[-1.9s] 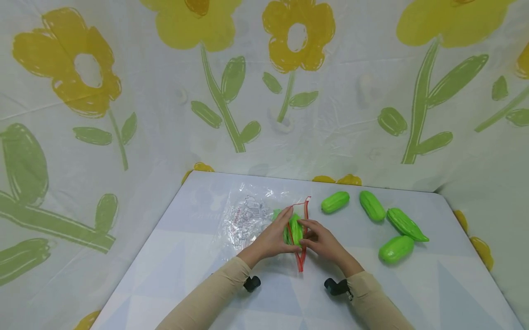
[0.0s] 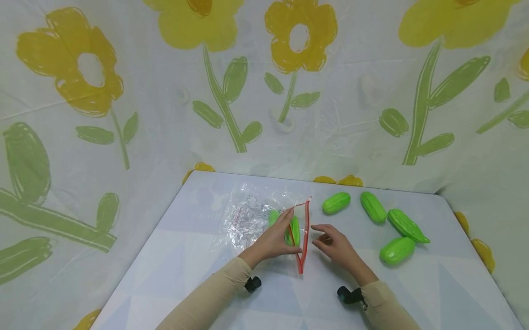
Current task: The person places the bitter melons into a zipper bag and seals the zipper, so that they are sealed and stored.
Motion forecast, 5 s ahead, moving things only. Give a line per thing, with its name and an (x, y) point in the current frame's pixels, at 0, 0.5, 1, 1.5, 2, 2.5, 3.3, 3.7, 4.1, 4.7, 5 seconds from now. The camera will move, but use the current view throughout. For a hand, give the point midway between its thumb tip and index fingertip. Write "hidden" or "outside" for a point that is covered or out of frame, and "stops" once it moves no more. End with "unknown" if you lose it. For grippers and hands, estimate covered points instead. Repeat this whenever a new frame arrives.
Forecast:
green bitter melon: (398, 250) (398, 250) (398, 250) (398, 250) (398, 250) (398, 250) (395, 250) (381, 246) (361, 243) (348, 238) (348, 237)
right hand: (311, 235) (326, 238) (344, 240) (361, 242) (379, 242) (397, 245) (397, 246) (382, 242) (362, 240) (349, 236) (348, 235)

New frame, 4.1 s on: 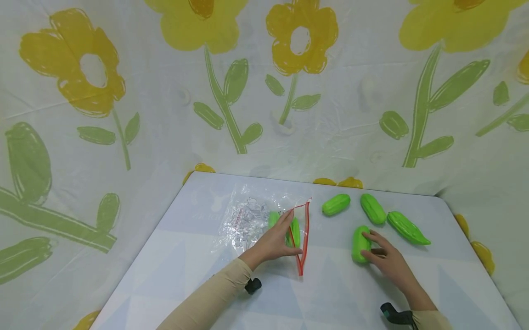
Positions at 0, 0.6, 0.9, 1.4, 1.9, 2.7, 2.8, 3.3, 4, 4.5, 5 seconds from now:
green bitter melon: (361, 245) (348, 240) (348, 239) (348, 238) (346, 238) (346, 238) (345, 238) (337, 238) (327, 238) (320, 239) (315, 238)
right hand: (362, 241) (349, 238) (348, 237) (346, 237) (345, 239) (345, 239) (344, 239) (337, 241) (327, 242) (321, 244) (316, 244)

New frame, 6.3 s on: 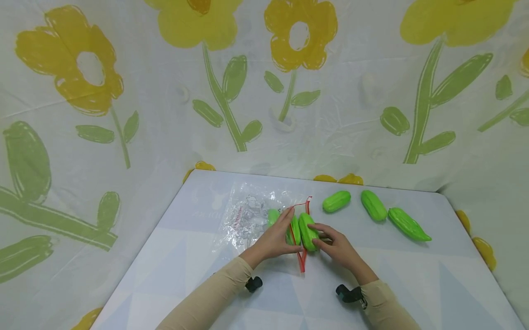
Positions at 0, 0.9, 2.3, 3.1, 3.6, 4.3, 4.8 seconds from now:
green bitter melon: (275, 220) (270, 222) (261, 222) stops
green bitter melon: (293, 230) (287, 227) (279, 221) stops
green bitter melon: (308, 232) (304, 231) (297, 228) stops
right hand: (309, 235) (305, 232) (298, 231) (295, 232) (300, 232) (312, 231) (322, 228)

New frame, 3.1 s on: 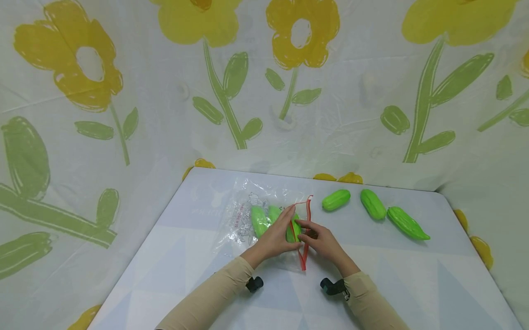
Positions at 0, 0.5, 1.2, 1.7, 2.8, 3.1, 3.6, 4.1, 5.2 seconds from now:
green bitter melon: (336, 200) (336, 200) (336, 200) (336, 200) (336, 200) (335, 200) (335, 201) (335, 201) (335, 222)
right hand: (295, 230) (300, 230) (312, 229) (321, 226) (340, 205) (339, 200) (336, 197) (336, 198) (334, 221)

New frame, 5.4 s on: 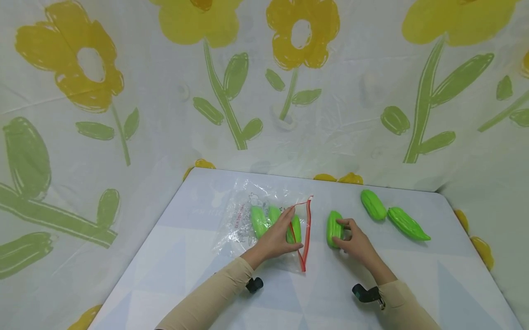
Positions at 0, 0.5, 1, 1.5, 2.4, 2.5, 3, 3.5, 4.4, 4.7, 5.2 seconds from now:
green bitter melon: (335, 229) (335, 240) (334, 239) (334, 239) (335, 238) (335, 238) (333, 237) (327, 238) (317, 236) (313, 233) (310, 231)
right hand: (334, 230) (334, 240) (332, 239) (332, 239) (333, 239) (333, 240) (333, 239) (327, 241) (317, 239) (313, 236) (310, 234)

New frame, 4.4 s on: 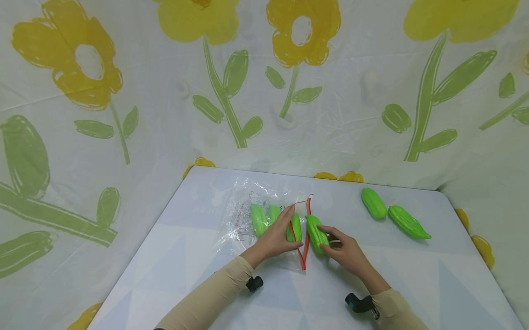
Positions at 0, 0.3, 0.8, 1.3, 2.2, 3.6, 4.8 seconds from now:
green bitter melon: (259, 220) (259, 220) (259, 220) (259, 220) (253, 222) (248, 223) (248, 223)
green bitter melon: (275, 217) (275, 217) (275, 217) (275, 217) (269, 219) (263, 221) (262, 221)
green bitter melon: (293, 227) (293, 227) (293, 227) (293, 227) (287, 226) (280, 222) (280, 222)
green bitter melon: (317, 235) (313, 232) (311, 229) (308, 229) (302, 230) (296, 230) (297, 230)
right hand: (317, 237) (313, 235) (310, 233) (310, 230) (302, 232) (299, 232) (325, 234)

